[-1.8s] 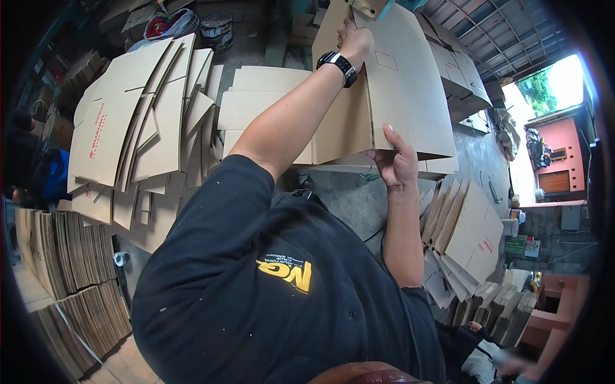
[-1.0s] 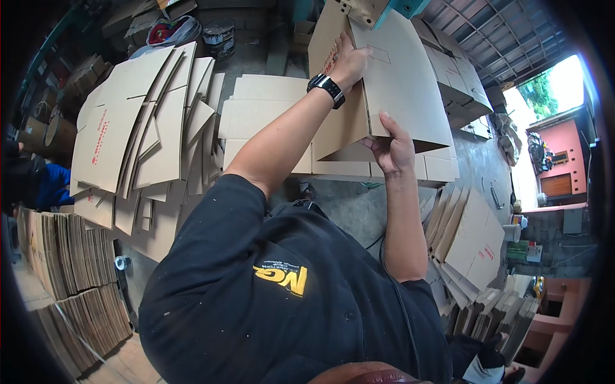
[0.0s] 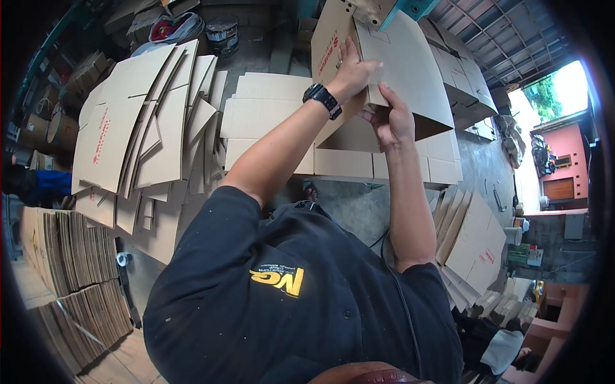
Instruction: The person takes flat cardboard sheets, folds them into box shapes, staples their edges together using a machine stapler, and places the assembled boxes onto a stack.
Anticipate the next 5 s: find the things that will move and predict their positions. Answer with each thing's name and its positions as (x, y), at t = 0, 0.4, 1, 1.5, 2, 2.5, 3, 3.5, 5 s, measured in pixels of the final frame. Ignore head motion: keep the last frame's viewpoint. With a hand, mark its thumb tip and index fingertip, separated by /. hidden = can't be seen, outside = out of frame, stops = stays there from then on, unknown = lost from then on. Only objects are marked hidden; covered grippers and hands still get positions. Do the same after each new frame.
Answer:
cardboard box blank with red print: (384, 62) (384, 56) (388, 163) (461, 216) (485, 264) (473, 253) stops
cardboard box blank with red print: (264, 113) (264, 113) (264, 113) (264, 113) (264, 113) (323, 123) (347, 122) (364, 142) (426, 106)
left hand: (379, 62)/(352, 42) (376, 49)/(352, 31) (340, 72)/(357, 80) (524, 123)/(528, 154) (323, 137)/(322, 140) (240, 145)/(226, 146) (250, 125)/(246, 127) (227, 86)/(223, 85) (380, 60)/(378, 57)
right hand: (382, 85)/(374, 81) (381, 69)/(373, 66) (451, 249)/(443, 233) (428, 307)/(425, 296) (462, 288)/(456, 289) (385, 268)/(382, 268) (380, 242)/(377, 245) (410, 202)/(408, 210) (425, 145)/(411, 138)

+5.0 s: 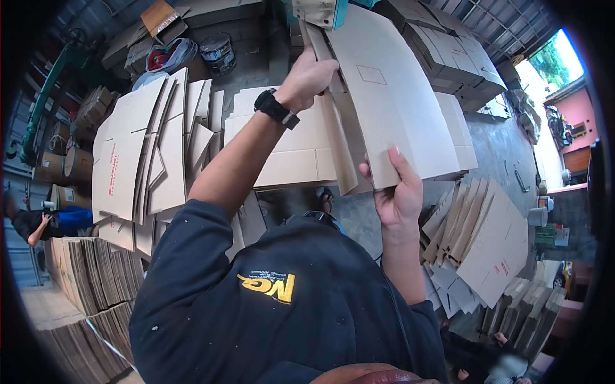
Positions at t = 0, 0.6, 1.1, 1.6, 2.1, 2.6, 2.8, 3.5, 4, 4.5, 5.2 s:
cardboard box blank with red print: (384, 106) (351, 107) (355, 114) (357, 105) (354, 102) (359, 96) (357, 81) (357, 65) (349, 51) (378, 139) (494, 227)
left hand: (336, 63)/(337, 58) (326, 44)/(311, 36) (326, 45)/(318, 38) (324, 45)/(310, 37) (325, 49)/(308, 40) (331, 62)/(307, 54) (329, 49)/(303, 43) (337, 62)/(304, 48) (335, 56)/(306, 41) (293, 64)/(292, 65) (527, 119)/(532, 153)
right hand: (396, 149)/(382, 143) (363, 140)/(352, 133) (358, 141)/(349, 134) (357, 143)/(349, 135) (356, 145)/(345, 138) (360, 136)/(350, 133) (356, 117)/(347, 115) (351, 91)/(343, 87) (347, 71)/(340, 68) (443, 216)/(435, 201) (441, 329)/(442, 316)

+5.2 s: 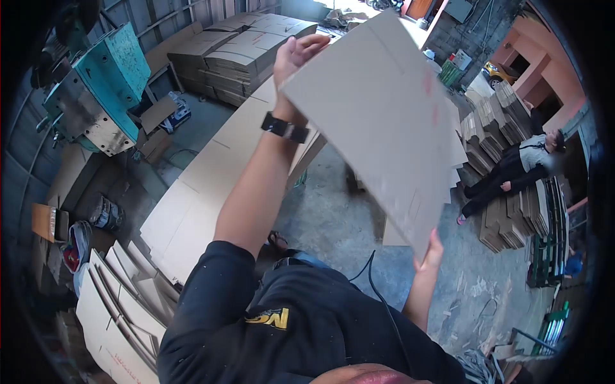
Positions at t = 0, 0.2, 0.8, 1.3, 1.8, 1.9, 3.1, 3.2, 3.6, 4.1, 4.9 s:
cardboard box blank with red print: (384, 125) (446, 112) (418, 128) stops
cardboard box blank with red print: (202, 192) (202, 192) (213, 210) (200, 211) (222, 219) (209, 221) (173, 210) (171, 210) (159, 197) (148, 220) (158, 231)
left hand: (285, 45)/(316, 59) (261, 144)/(271, 142) (201, 287)/(200, 291) (197, 275)/(197, 280) (163, 316)/(159, 312) (140, 307)/(148, 306) (142, 211)/(129, 195) (147, 192)/(133, 175) (140, 168)/(138, 154) (144, 159)/(130, 163) (140, 163)/(129, 155)
right hand: (433, 229)/(424, 220) (464, 185)/(461, 180) (352, 217)/(353, 222) (348, 226)/(349, 231) (325, 186)/(334, 189) (326, 176)/(332, 183) (261, 176)/(252, 172) (255, 176)/(245, 173) (231, 168)/(224, 165) (212, 194)/(204, 196) (208, 213)/(202, 208)

